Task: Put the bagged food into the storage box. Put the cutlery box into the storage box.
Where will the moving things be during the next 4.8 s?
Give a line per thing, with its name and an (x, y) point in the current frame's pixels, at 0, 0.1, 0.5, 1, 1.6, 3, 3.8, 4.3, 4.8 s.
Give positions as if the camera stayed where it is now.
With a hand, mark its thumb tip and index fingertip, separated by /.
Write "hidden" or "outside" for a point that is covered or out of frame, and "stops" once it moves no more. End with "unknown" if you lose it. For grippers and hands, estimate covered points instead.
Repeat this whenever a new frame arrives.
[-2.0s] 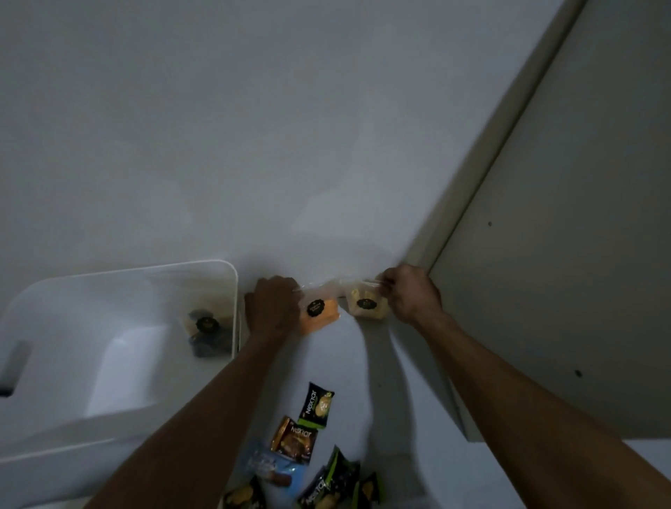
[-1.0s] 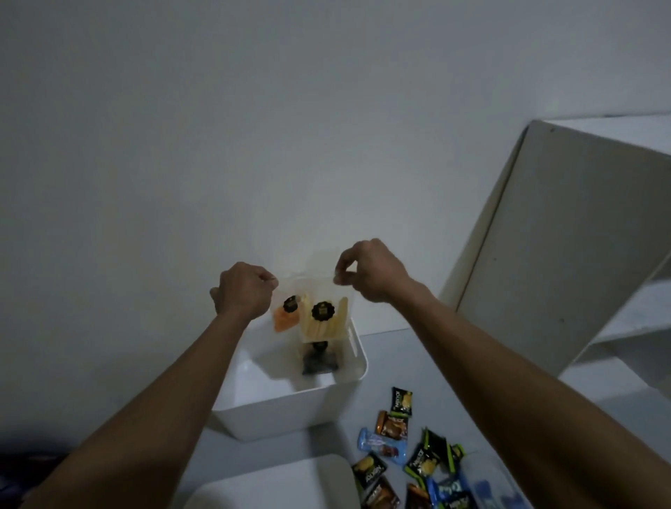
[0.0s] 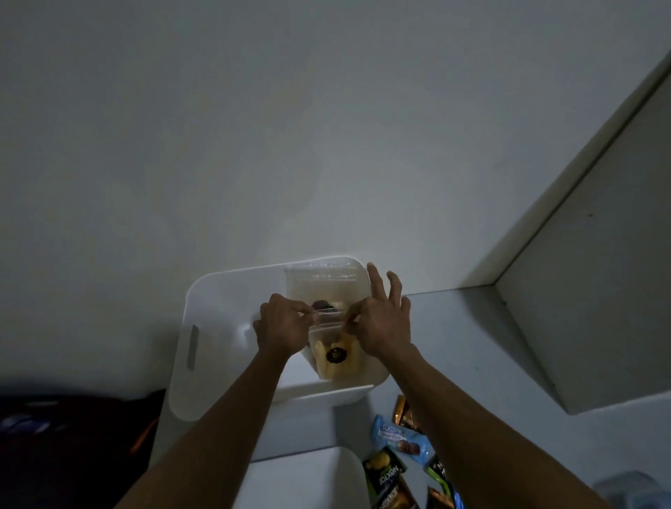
clear box with light blue packets: (632, 493) (632, 493) (632, 493) (632, 493) (632, 493) (537, 507) outside (533, 489) (288, 328)
clear box with dark blue and red items: (520, 496) (520, 496) (520, 496) (520, 496) (520, 496) outside outside outside (298, 372)
left hand: (315, 312)/(314, 311) (316, 310)/(314, 309) (314, 300)/(303, 296) (332, 332)/(318, 316) outside/(643, 508) outside outside outside (285, 373)/(213, 318)
right hand: (343, 323)/(349, 327) (346, 321)/(350, 325) (347, 323)/(350, 306) (402, 361)/(413, 327) outside outside outside outside/(659, 492) (329, 357)/(354, 291)

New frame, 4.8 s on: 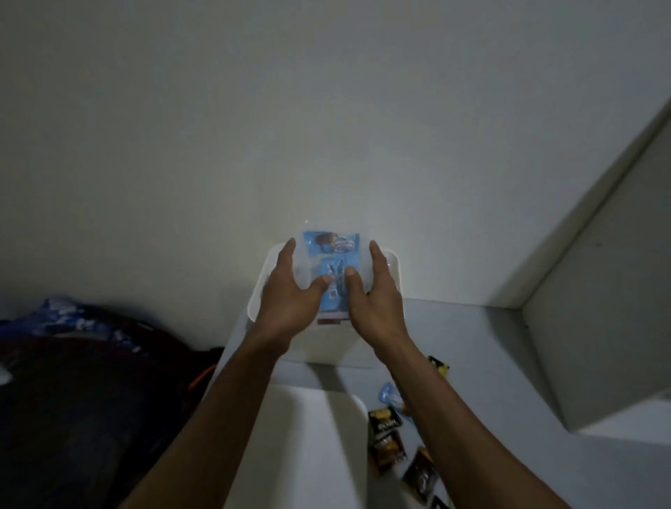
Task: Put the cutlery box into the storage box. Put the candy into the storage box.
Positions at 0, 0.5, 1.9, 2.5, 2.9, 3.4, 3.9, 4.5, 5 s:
clear box with light blue packets: (332, 268) (301, 286) (307, 298) stops
clear box with dark blue and red items: (331, 318) (306, 331) (308, 340) hidden hidden hidden hidden hidden hidden
handful of brown and black candy packets: (390, 445) (390, 445) (390, 445) (390, 445) (390, 445) (395, 435) (402, 444) (416, 452) (425, 451)
handful of blue, black and red candy packets: (463, 475) (463, 475) (463, 475) (463, 475) (463, 475) (455, 455) (457, 453) (463, 446) (467, 449)
left hand: (327, 275)/(294, 238) (292, 285)/(282, 263) (300, 285)/(290, 259) (417, 411)/(400, 387) (445, 488)/(419, 454) (431, 450)/(405, 422) (440, 456)/(413, 426) (438, 454)/(416, 447) (450, 457)/(425, 441)
right hand: (353, 265)/(376, 239) (307, 277)/(317, 270) (314, 287)/(331, 271) (491, 446)/(507, 422) outside/(474, 498) (447, 463)/(455, 431) (452, 456)/(461, 447) (461, 453)/(467, 438) (467, 458)/(472, 442)

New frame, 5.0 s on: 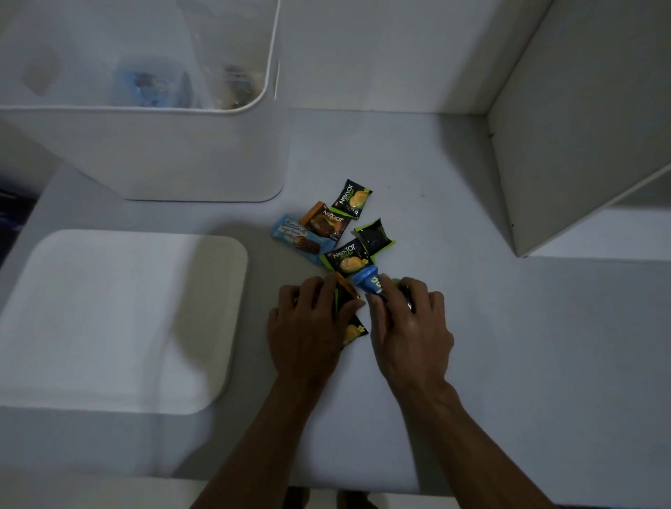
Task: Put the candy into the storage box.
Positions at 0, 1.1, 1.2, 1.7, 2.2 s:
handful of brown and black candy packets: (329, 295) (241, 134) (162, 57) (144, 29) hidden
handful of blue, black and red candy packets: (380, 287) (362, 107) (301, 21) (189, 34) hidden
left hand: (353, 298)/(326, 283) (232, 69)/(218, 54) outside outside outside
right hand: (377, 297)/(387, 278) (363, 114)/(375, 63) (294, 13)/outside (165, 7)/(187, 8) outside

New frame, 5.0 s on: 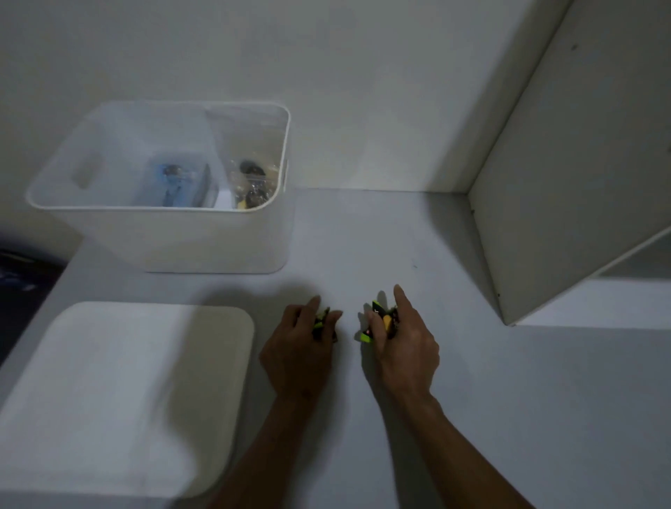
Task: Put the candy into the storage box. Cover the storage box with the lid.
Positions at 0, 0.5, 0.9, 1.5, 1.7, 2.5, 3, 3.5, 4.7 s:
handful of black, brown and light blue candy packets: (321, 324) (139, 112) (150, 120) hidden hidden hidden hidden hidden hidden
handful of black and green candy packets: (381, 322) (266, 137) (216, 127) (216, 192) (216, 192) hidden hidden hidden hidden
white storage box lid: (128, 395) (128, 395) (128, 395) (128, 395) (128, 395) (128, 395) (130, 390) (62, 421) (157, 144)
left hand: (336, 312)/(319, 301) (158, 73)/(148, 90) (155, 77)/(170, 126) (97, 70)/(157, 126) (54, 100)/(108, 132) (7, 434)/outside (51, 411)/(11, 374) outside (93, 160)/(51, 134)
right hand: (374, 311)/(399, 284) (241, 113)/(280, 86) (193, 108)/(229, 95) (216, 103)/(249, 94) (188, 125)/(233, 104) (160, 436)/(222, 390) (177, 416)/(235, 388) (81, 488)/(190, 431) (194, 143)/(265, 133)

